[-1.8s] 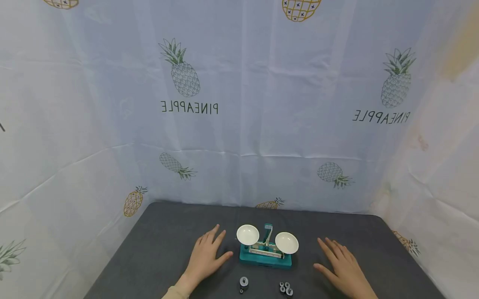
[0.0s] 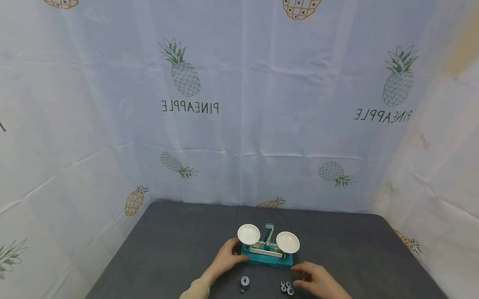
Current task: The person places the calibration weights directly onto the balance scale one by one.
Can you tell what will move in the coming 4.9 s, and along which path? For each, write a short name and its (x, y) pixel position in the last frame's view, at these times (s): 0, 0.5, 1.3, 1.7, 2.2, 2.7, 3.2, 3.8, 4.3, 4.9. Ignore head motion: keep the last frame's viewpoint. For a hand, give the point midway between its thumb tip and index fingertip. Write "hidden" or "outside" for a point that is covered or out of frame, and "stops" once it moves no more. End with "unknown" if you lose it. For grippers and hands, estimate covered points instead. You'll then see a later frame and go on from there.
medium silver calibration weight: (290, 292) (290, 292) (289, 293) (289, 292) (289, 289) (294, 270) (295, 248) (288, 240) stops
right hand: (294, 281) (294, 292) (292, 298) (290, 298) (291, 295) (294, 277) (295, 254) (288, 245) (284, 243) (283, 242)

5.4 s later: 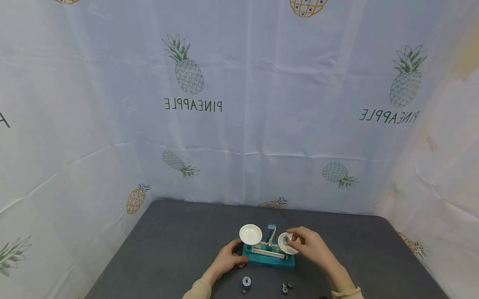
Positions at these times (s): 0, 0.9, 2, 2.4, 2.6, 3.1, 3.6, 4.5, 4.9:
small silver calibration weight: (290, 285) (290, 285) (290, 285) (290, 283) (290, 284) (291, 283) (293, 277) (296, 247) (294, 242)
right hand: (288, 241) (295, 264) (291, 285) (291, 289) (291, 290) (292, 290) (293, 283) (296, 253) (294, 246)

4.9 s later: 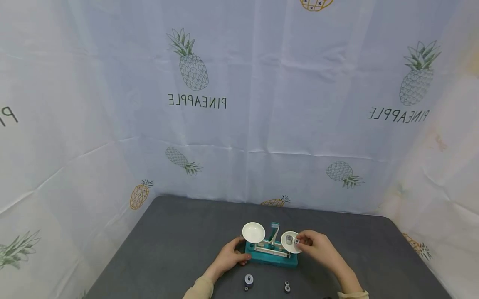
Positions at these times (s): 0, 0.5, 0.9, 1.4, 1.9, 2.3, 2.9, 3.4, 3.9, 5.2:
small silver calibration weight: (287, 289) (287, 289) (287, 289) (287, 289) (287, 289) (287, 289) (287, 289) (288, 289) (288, 291) (291, 278)
right hand: (297, 246) (296, 244) (296, 243) (297, 245) (298, 253) (296, 267) (291, 286) (289, 294) (290, 297) (292, 285)

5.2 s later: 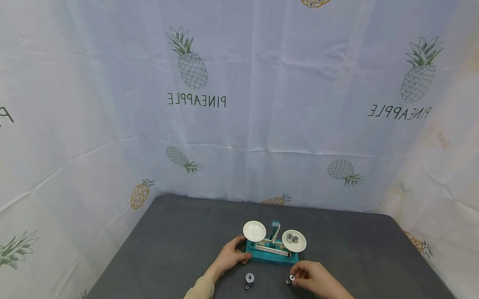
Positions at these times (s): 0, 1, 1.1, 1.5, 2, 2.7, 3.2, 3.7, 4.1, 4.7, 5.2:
small silver calibration weight: (292, 277) (295, 243) stops
right hand: (292, 284) (295, 249) (294, 248) (293, 247) (292, 248) (294, 247) (295, 253) (290, 270) (288, 280) (288, 288) (288, 290)

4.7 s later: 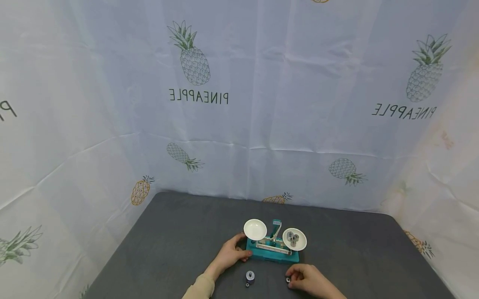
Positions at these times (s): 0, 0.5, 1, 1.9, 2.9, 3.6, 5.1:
tiny silver calibration weight: (288, 280) (289, 281) (291, 274) (299, 243) stops
right hand: (288, 286) (289, 288) (291, 281) (301, 248) (297, 246) (302, 244) (296, 254)

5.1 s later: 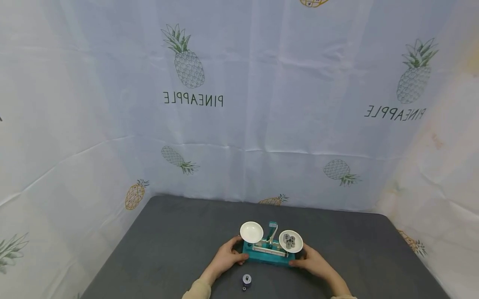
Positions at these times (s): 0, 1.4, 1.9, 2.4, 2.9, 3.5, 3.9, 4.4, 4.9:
large silver calibration weight: (246, 280) (246, 280) (248, 280) (248, 280) (247, 280) (246, 278) (245, 273) (245, 246) (248, 232)
left hand: (246, 250) (244, 275) (248, 287) (249, 288) (249, 290) (248, 286) (248, 279) (249, 251) (251, 235)

